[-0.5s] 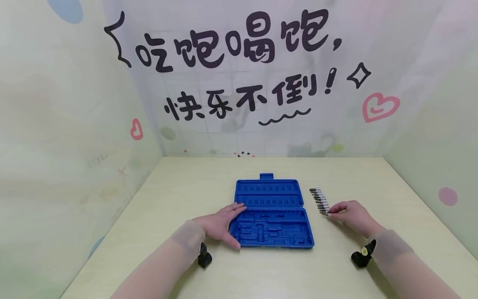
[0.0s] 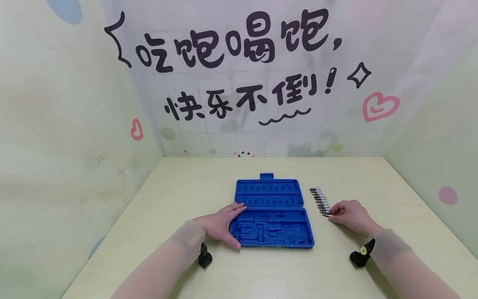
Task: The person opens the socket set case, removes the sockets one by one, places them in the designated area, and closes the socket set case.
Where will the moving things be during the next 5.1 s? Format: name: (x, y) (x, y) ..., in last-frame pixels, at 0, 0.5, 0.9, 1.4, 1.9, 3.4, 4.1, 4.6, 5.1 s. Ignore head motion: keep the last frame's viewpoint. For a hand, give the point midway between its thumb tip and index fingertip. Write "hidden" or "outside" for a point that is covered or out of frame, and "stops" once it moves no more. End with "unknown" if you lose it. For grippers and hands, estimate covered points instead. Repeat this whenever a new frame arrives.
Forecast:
right hand: (321, 217) (312, 201) (291, 180) (287, 177) (287, 171) (290, 183) (285, 223) (265, 218) (264, 217)

